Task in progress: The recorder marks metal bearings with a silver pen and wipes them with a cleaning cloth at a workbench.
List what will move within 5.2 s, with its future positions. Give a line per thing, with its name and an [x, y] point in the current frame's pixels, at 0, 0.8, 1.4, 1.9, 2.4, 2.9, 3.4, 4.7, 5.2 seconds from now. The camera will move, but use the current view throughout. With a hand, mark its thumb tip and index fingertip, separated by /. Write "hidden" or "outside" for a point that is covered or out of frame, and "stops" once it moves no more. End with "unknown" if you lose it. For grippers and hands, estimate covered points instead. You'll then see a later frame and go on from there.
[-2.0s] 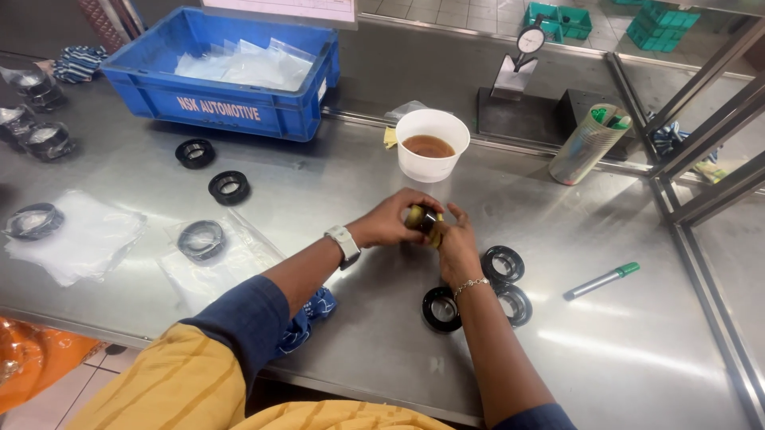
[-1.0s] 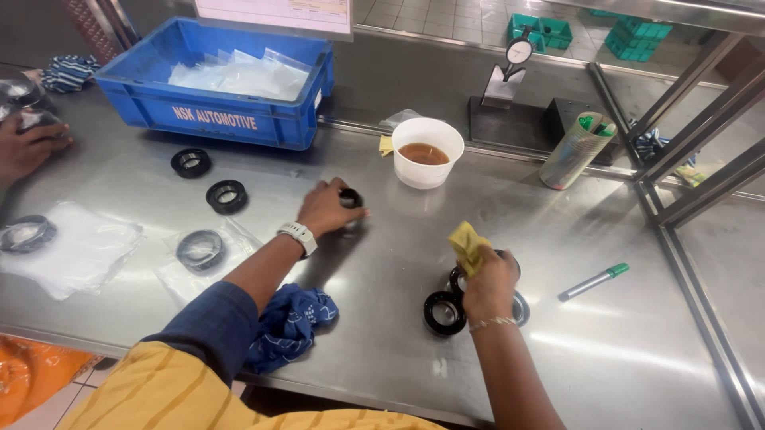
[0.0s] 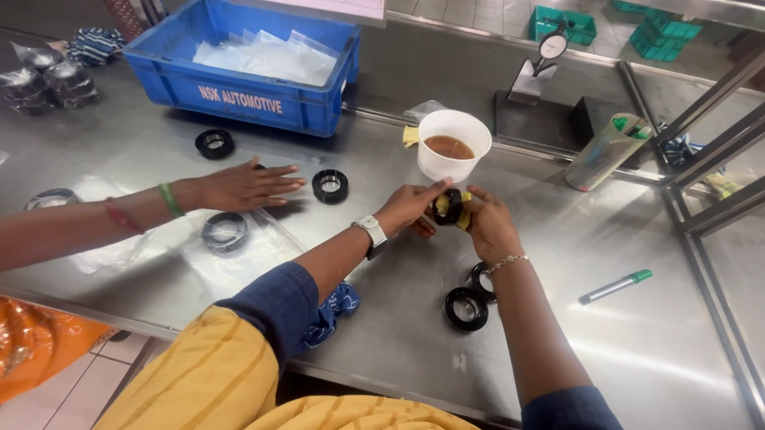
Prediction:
small yellow cloth: [461, 211] [467, 277] [485, 252] [495, 239] [483, 234] [470, 234] [478, 287] [472, 225] [446, 317]
black metal bearing: [447, 207] [327, 183] [252, 170] stops
black metal bearing: [483, 281] [483, 281] [458, 253] [496, 231] [476, 225] [447, 217] [320, 173] stops
black metal bearing: [528, 303] [528, 303] [528, 303] [528, 303] [528, 303] [528, 303] [528, 303] [467, 221] [365, 187]
left hand: [454, 202]/[444, 203] [345, 203]/[334, 171] [455, 278]/[469, 229] [486, 250]/[502, 212] [480, 245]/[468, 209] [462, 208]/[456, 218] [413, 230]/[415, 190] [478, 248]/[477, 206] [374, 206]/[370, 175]
right hand: [466, 200]/[469, 187] [487, 265]/[470, 256] [505, 245]/[494, 236] [504, 232]/[516, 217] [494, 228]/[498, 208] [474, 238]/[488, 209] [496, 278]/[489, 272] [482, 230]/[486, 208] [463, 308]/[456, 295]

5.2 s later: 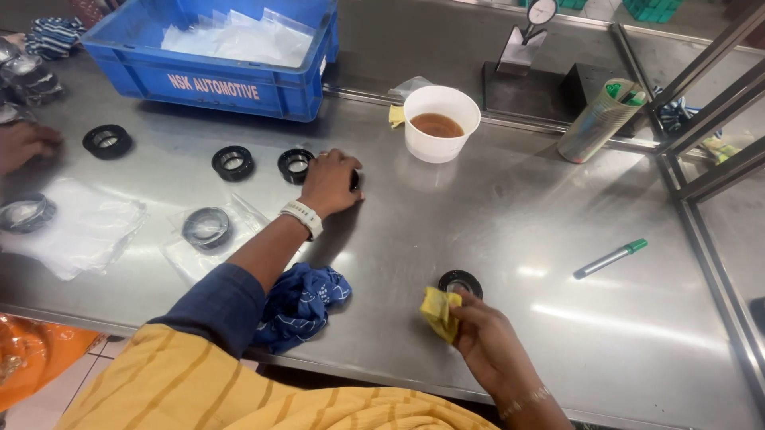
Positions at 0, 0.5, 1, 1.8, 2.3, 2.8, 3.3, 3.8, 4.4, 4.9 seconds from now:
small yellow cloth: [440, 312] [504, 256] [489, 238] [470, 231] [501, 204] stops
blue patterned cloth: [301, 303] [301, 303] [301, 303] [301, 303] [279, 313] [424, 219] [408, 294] [440, 294] [435, 231] [454, 257]
black metal bearing: [232, 162] [232, 162] [232, 162] [232, 162] [232, 162] [232, 162] [203, 171] stops
black metal bearing: [295, 165] [295, 165] [295, 165] [295, 165] [295, 165] [295, 165] [237, 150] stops
black metal bearing: [351, 180] [336, 187] [336, 187] [336, 187] [319, 178] [303, 170] [286, 161] [270, 152] stops
black metal bearing: [460, 288] [452, 230] [480, 231] [429, 204] [359, 192] [363, 185] [312, 164] [303, 165] stops
left hand: [363, 198]/[358, 166] [457, 251]/[456, 214] [489, 280]/[496, 207] [452, 212]/[421, 224] [343, 172]/[345, 162] [371, 195]/[367, 165] [313, 160]/[313, 131] [446, 238]/[466, 243] [438, 245]/[449, 254] [426, 237]/[465, 258]
right hand: [457, 302]/[451, 287] [517, 256]/[523, 239] [501, 234]/[507, 208] [481, 233]/[483, 198] [300, 332]/[284, 304] [430, 236]/[427, 211] [414, 327]/[397, 307] [451, 245]/[452, 247] [447, 229]/[442, 226] [433, 280]/[436, 267]

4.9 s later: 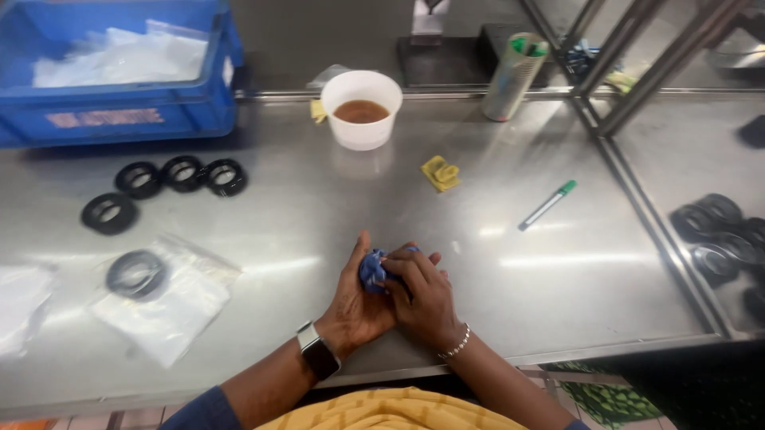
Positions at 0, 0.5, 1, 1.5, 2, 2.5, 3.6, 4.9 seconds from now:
blue patterned cloth: [378, 270] [432, 307] [429, 325] stops
black metal bearing: hidden [721, 230] [719, 230] [685, 218] [533, 200] stops
black metal bearing: hidden hidden hidden hidden outside outside [592, 178] [592, 178]
left hand: [370, 233]/[413, 246] [445, 254]/[449, 270] [473, 294]/[460, 316] [474, 288]/[458, 311] [468, 282]/[458, 299] [468, 288]/[459, 305] stops
right hand: [388, 274]/[386, 262] [564, 244]/[568, 228] [695, 242]/[714, 235] [675, 238]/[676, 237] [586, 252]/[587, 249] [734, 284]/[761, 288] [720, 247]/[717, 210] [686, 246]/[685, 233]

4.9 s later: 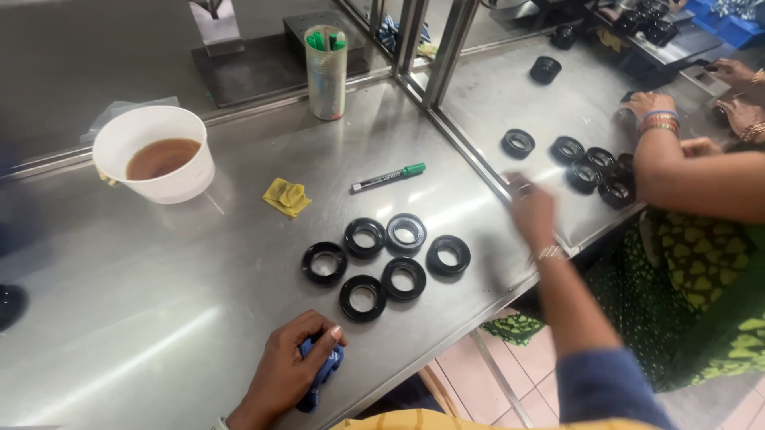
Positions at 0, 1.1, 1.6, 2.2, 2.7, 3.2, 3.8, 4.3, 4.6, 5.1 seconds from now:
blue patterned cloth: [320, 368] [322, 376] [317, 371] [316, 367] [314, 373] [308, 370] [295, 353] [299, 359] [300, 366] [296, 372]
black metal bearing: hidden [481, 203] [349, 206] stops
black metal bearing: hidden hidden [464, 246] [464, 246] [455, 247] [379, 240] [366, 241] stops
black metal bearing: [518, 143] [518, 143] [518, 143] [514, 156] [462, 204] [406, 276] [404, 269] stops
black metal bearing: hidden [566, 150] [561, 145] hidden hidden [426, 318] stops
black metal bearing: hidden [602, 161] [602, 161] [602, 161] [602, 161] [602, 161] [604, 169] [541, 175] [529, 181] [521, 183]
left hand: [338, 332]/[337, 347] [339, 334]/[336, 349] [331, 331]/[331, 348] [324, 330]/[325, 347] [328, 330]/[330, 346] [318, 326]/[317, 334] [295, 316]/[301, 333] [299, 311]/[304, 327] [302, 315]/[308, 330] [299, 319]/[304, 334]
right hand: [510, 188]/[506, 176] [483, 220]/[487, 209] [541, 162]/[555, 137] [516, 169]/[521, 156] [467, 218]/[466, 214] [401, 257]/[396, 245] [590, 169]/[604, 153] [543, 187]/[548, 174] [535, 196]/[533, 188] [530, 190]/[529, 182]

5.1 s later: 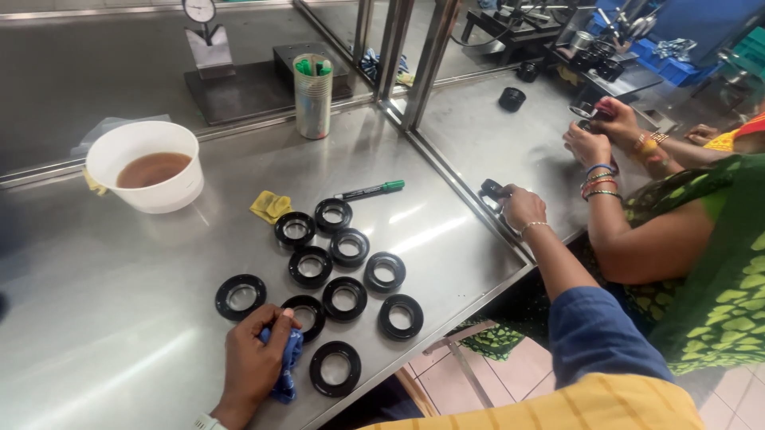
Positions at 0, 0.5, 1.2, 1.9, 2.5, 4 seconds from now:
blue patterned cloth: [285, 361] [278, 357] outside outside outside outside
silver marker pen: [369, 191] [369, 191] [369, 191] [369, 191] [369, 191] [307, 199]
green marker cap: [393, 186] [393, 186] [393, 186] [393, 186] [393, 186] [296, 223]
black metal bearing: [240, 296] [240, 296] [185, 353] [111, 429] [99, 400] [149, 383]
black metal bearing: [294, 229] [294, 229] [294, 229] [261, 221] [226, 263] [226, 263]
black metal bearing: [332, 215] [332, 215] [332, 215] [336, 214] [320, 259] [285, 285]
black metal bearing: [349, 247] [349, 247] [349, 247] [312, 252] [276, 257] [261, 266]
black metal bearing: [400, 317] [400, 317] [340, 359] [304, 398] stops
black metal bearing: [494, 193] [430, 226] [330, 274] [286, 296] stops
black metal bearing: hidden hidden [367, 294] [284, 345] stops
left hand: [288, 310]/[292, 326] [279, 308]/[287, 324] [228, 423]/[197, 429] outside [139, 420]/[51, 412] outside
right hand: [502, 199]/[501, 193] [434, 238]/[436, 230] [312, 309]/[337, 275] [263, 252]/[262, 222] [272, 301]/[256, 271] [284, 189]/[286, 222]

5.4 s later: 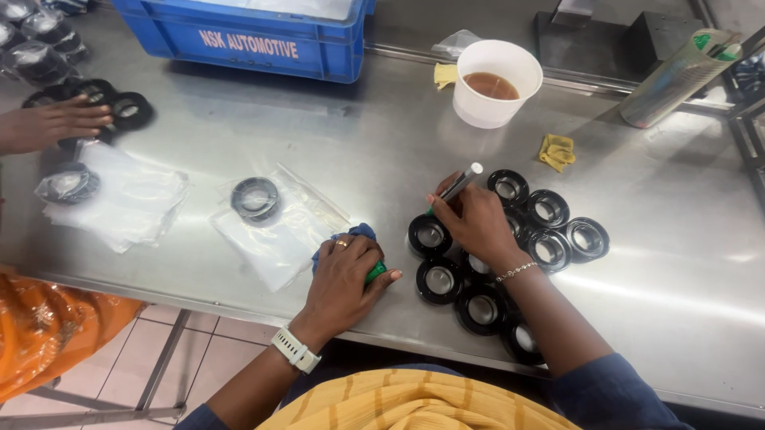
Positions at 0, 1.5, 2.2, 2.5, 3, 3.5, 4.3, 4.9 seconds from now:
silver marker pen: [455, 189] [580, 145] [589, 167] [545, 187] [562, 187] [575, 218] [515, 225] [503, 234]
right hand: [433, 197]/[443, 199] [549, 146]/[562, 147] [559, 171]/[574, 177] [516, 193]/[527, 191] [529, 192]/[538, 193] [547, 220]/[560, 221] [485, 230]/[498, 229] [469, 242]/[482, 240]

